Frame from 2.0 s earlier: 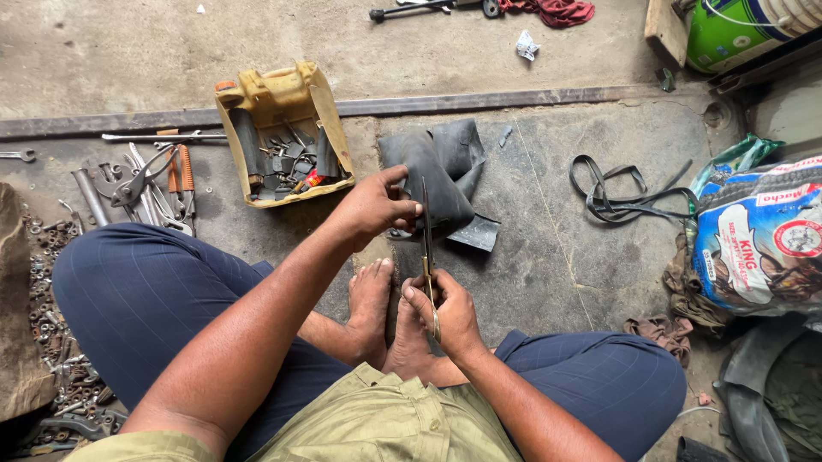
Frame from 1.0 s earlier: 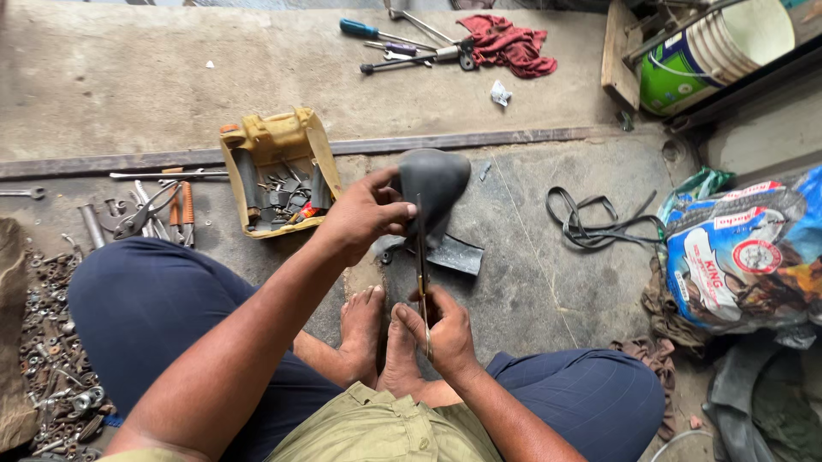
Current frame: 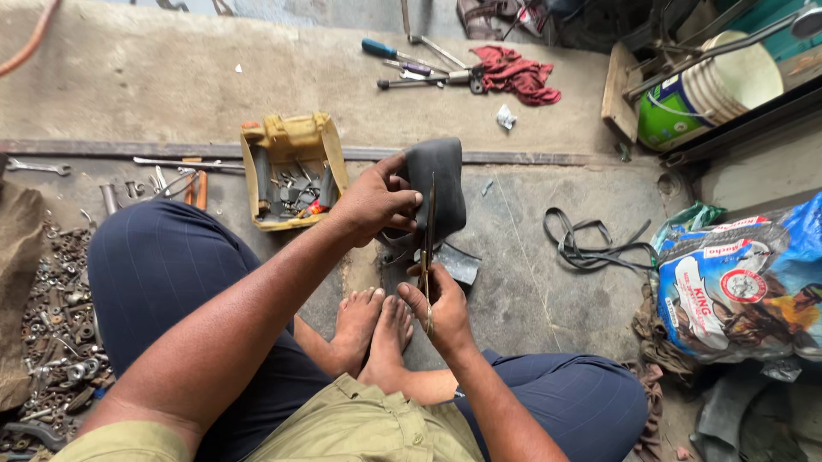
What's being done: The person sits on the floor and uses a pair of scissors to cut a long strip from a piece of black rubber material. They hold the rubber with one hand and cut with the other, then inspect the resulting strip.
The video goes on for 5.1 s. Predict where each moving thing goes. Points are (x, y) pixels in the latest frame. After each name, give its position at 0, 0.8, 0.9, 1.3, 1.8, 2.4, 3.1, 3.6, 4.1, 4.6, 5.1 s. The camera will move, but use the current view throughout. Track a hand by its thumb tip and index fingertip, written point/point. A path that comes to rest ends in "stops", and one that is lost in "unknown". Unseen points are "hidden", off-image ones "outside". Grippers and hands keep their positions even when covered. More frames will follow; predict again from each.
left hand: (419, 199)/(420, 153) (403, 195)/(407, 166) (404, 197)/(406, 165) (402, 195)/(406, 170) (407, 206)/(407, 175) (410, 208)/(410, 181) (411, 210)/(417, 183) (405, 193)/(414, 181) (405, 200)/(411, 180) (416, 207)/(423, 175) (408, 193)/(418, 179)

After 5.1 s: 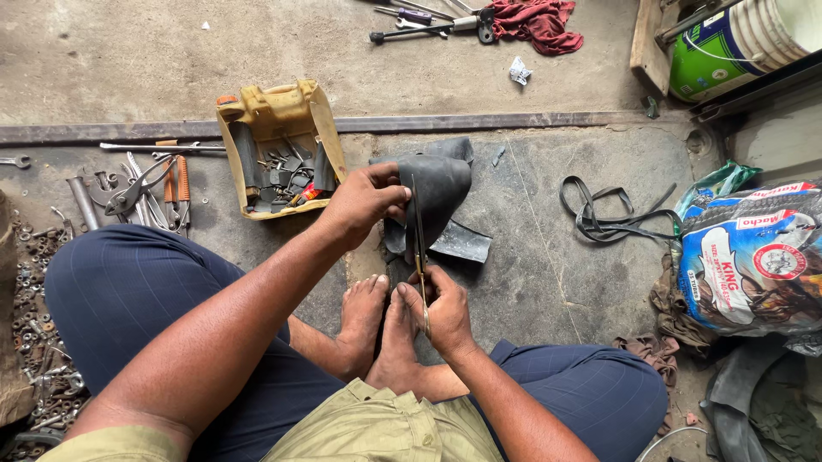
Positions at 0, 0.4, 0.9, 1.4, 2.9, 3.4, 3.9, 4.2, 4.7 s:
left hand: (408, 193)/(418, 174) (406, 190)/(417, 171) (413, 211)/(418, 173) (405, 189)/(413, 169) (409, 193)/(414, 168) (414, 207)/(424, 166) (416, 207)/(425, 162) (415, 205)/(421, 160) (410, 198)/(418, 160)

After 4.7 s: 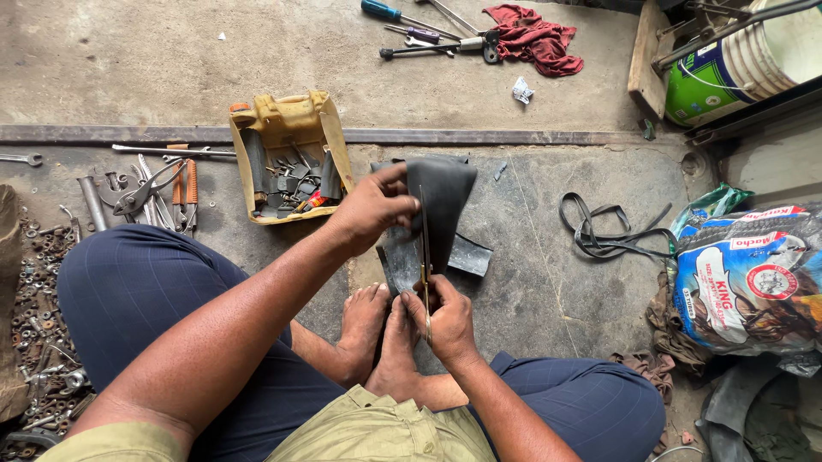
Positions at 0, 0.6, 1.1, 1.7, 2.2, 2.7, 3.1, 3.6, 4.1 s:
left hand: (417, 208)/(426, 172) (415, 199)/(423, 174) (421, 217)/(420, 174) (423, 218)/(433, 182) (421, 192)/(428, 170) (428, 202)/(436, 178) (419, 197)/(429, 192) (415, 192)/(426, 181) (415, 191)/(423, 178)

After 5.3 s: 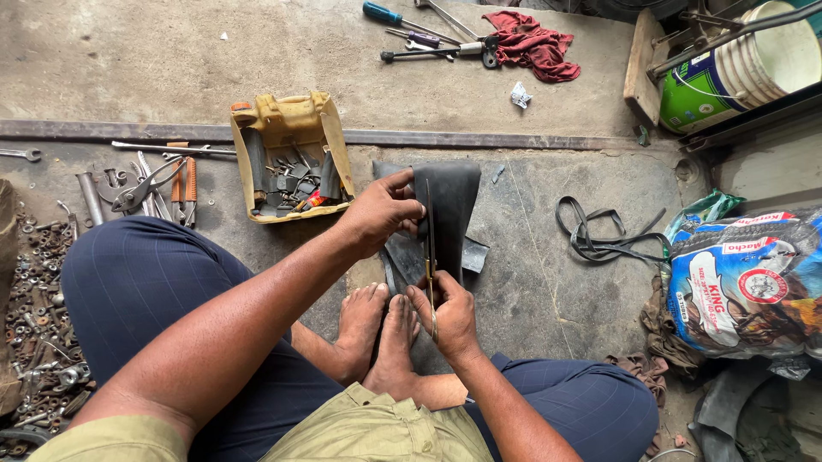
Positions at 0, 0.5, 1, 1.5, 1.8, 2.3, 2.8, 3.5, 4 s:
left hand: (421, 212)/(429, 177) (422, 209)/(430, 177) (418, 198)/(428, 177) (428, 215)/(438, 183) (420, 204)/(428, 178) (427, 215)/(437, 182) (416, 191)/(423, 179) (415, 192)/(421, 183) (421, 207)/(429, 180)

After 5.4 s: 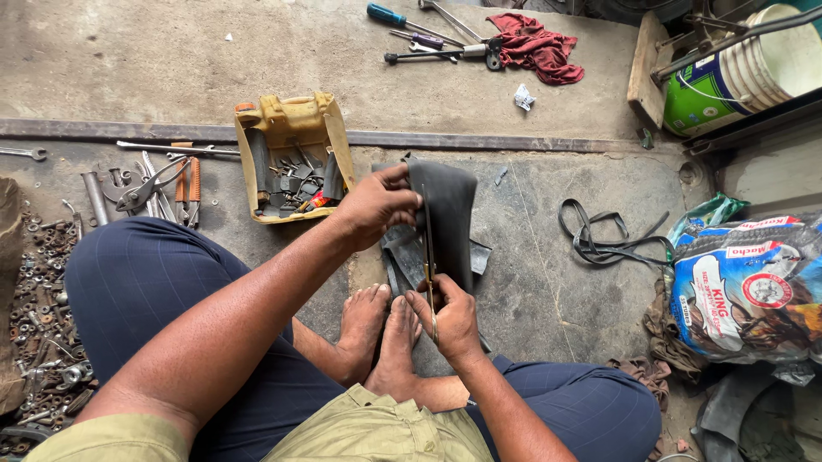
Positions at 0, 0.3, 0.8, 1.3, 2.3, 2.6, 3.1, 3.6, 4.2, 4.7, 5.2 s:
brass-handled scissors: (429, 269) (431, 267) (428, 269) (430, 266) (439, 257) (498, 203) (432, 256) (429, 258) stops
large black rubber sheet: (444, 217) (448, 221) (443, 218) (444, 220) (453, 210) (525, 144) (447, 212) (442, 213) stops
left hand: (420, 200)/(429, 173) (424, 215)/(435, 191) (420, 196)/(428, 182) (420, 209)/(429, 193) (437, 179)/(441, 180) (504, 92)/(519, 61) (427, 204)/(431, 174) (422, 188)/(431, 182) (415, 180)/(423, 174) (420, 203)/(424, 173) (418, 196)/(427, 179)
right hand: (407, 292)/(422, 290) (408, 290)/(420, 289) (406, 295)/(421, 292) (410, 291)/(424, 291) (421, 282)/(434, 280) (469, 236)/(481, 230) (409, 283)/(424, 272) (407, 281)/(420, 281) (405, 281)/(419, 282) (406, 280)/(419, 282) (400, 284)/(416, 280)

